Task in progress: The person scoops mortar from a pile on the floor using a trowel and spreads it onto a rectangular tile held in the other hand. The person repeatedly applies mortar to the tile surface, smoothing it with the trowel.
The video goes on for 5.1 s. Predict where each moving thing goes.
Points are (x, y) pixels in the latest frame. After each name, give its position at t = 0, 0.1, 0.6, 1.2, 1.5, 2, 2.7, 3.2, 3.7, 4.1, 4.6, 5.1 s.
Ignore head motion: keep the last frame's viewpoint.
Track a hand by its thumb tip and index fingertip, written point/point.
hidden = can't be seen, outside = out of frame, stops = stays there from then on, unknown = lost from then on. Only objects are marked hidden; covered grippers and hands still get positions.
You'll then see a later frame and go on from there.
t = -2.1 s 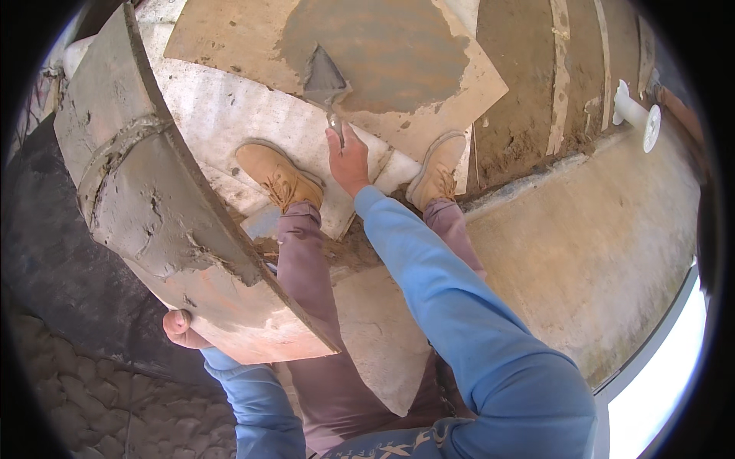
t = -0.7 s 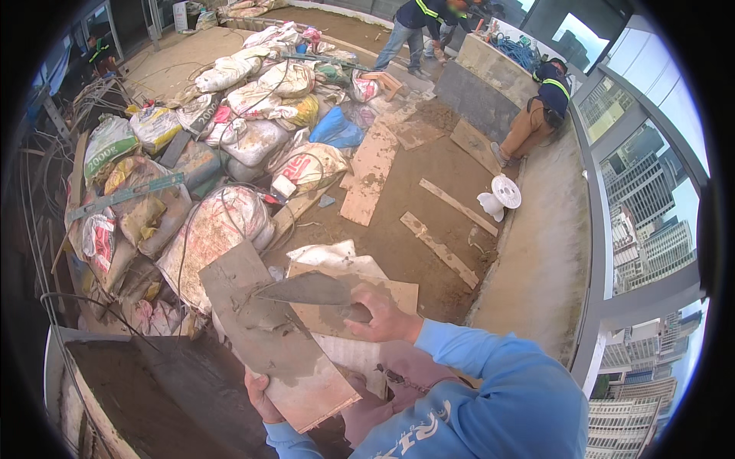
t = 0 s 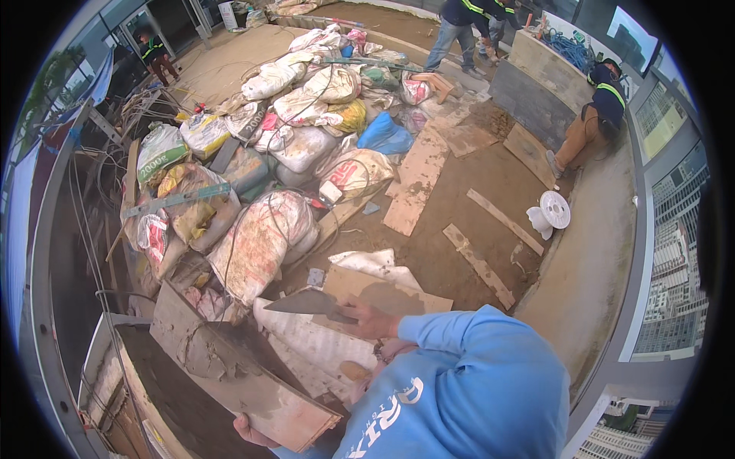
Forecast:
rectangular tile used as mortar board: (235, 373) (236, 413) (264, 443) outside outside outside outside outside outside outside outside outside
pointed metal trowel: (312, 304) (303, 308) (280, 316) (252, 384) (248, 456) outside outside outside outside outside (245, 455) (200, 458)
short black cable with loose end: hidden hidden outside outside outside outside outside outside outside outside outside (208, 455)
left hand: (240, 421)/(238, 386) (246, 446)/(242, 418) outside/(271, 456) outside outside outside outside outside outside outside outside outside
right hand: (342, 329)/(329, 311) (340, 330)/(323, 311) (305, 341)/(290, 322) (289, 389)/(274, 378) (267, 443)/(254, 441) outside outside (226, 444)/(221, 442) (214, 451)/(208, 445) outside (215, 443)/(216, 429) (221, 447)/(218, 447)

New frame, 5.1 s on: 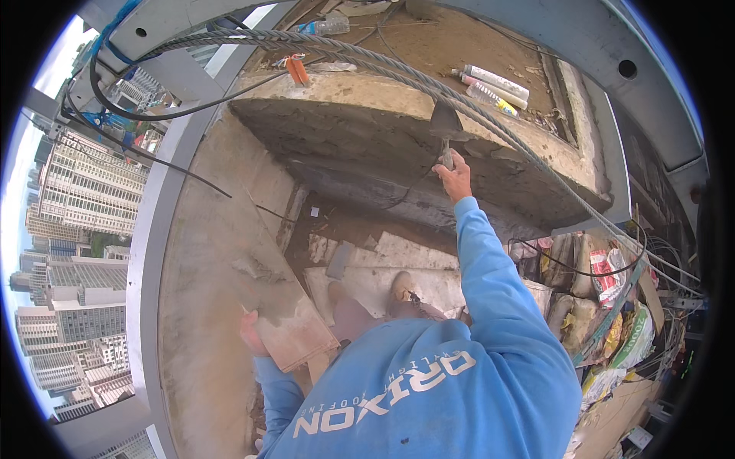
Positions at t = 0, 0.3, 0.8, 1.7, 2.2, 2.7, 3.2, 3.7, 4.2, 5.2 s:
rectangular tile used as mortar board: (266, 287) (257, 307) (262, 317) (262, 302) (297, 253) (306, 252) (345, 235) (300, 286) (280, 318) (375, 222)
pointed metal trowel: (446, 126) (437, 122) (286, 46) (374, 215) (422, 233) (417, 242) (383, 210) (421, 206) (426, 180) (431, 245)
short black cable with loose end: (441, 147) (423, 157) (285, 112) (280, 101) stops
left hand: (251, 316)/(254, 293) (251, 339)/(253, 316) (247, 342)/(247, 322) (243, 324)/(241, 305) (278, 279)/(283, 256) (291, 277)/(298, 255) (326, 276)/(332, 238) (290, 316)/(286, 293) (279, 351)/(274, 336) (356, 246)/(362, 224)
right hand: (434, 169)/(438, 162) (422, 160)/(424, 156) (280, 69)/(292, 61) (379, 253)/(382, 255) (431, 277)/(438, 260) (437, 277)/(442, 262) (419, 242)/(422, 224) (437, 229)/(442, 217) (424, 192)/(432, 188) (454, 262)/(458, 244)

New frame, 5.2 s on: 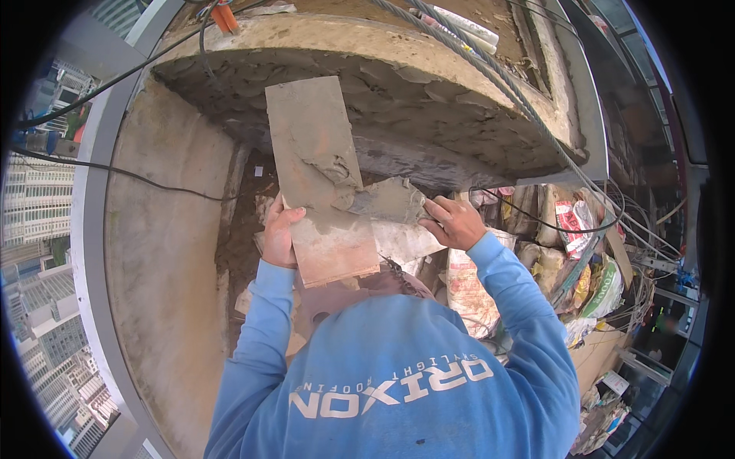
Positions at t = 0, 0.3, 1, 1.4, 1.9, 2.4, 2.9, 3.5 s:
rectangular tile used as mortar board: (322, 181) (336, 199) (250, 262) (288, 228) (332, 205) (310, 208) (324, 201) (306, 176)
pointed metal trowel: (390, 202) (378, 150) (425, 142) (428, 138) (379, 188) (361, 183) (332, 136) (426, 174)
left hand: (301, 214)/(306, 184) (299, 247)/(303, 210) (245, 292)/(235, 272) (276, 253)/(274, 227) (308, 227)/(317, 200) (281, 235)/(292, 204) (289, 222)/(308, 194) (276, 204)/(287, 171)
right hand: (420, 221)/(423, 200) (398, 171)/(403, 149) (423, 154)/(431, 151) (438, 170)/(447, 164) (412, 221)/(421, 229) (414, 184)/(416, 213) (386, 167)/(378, 140) (433, 215)/(436, 194)

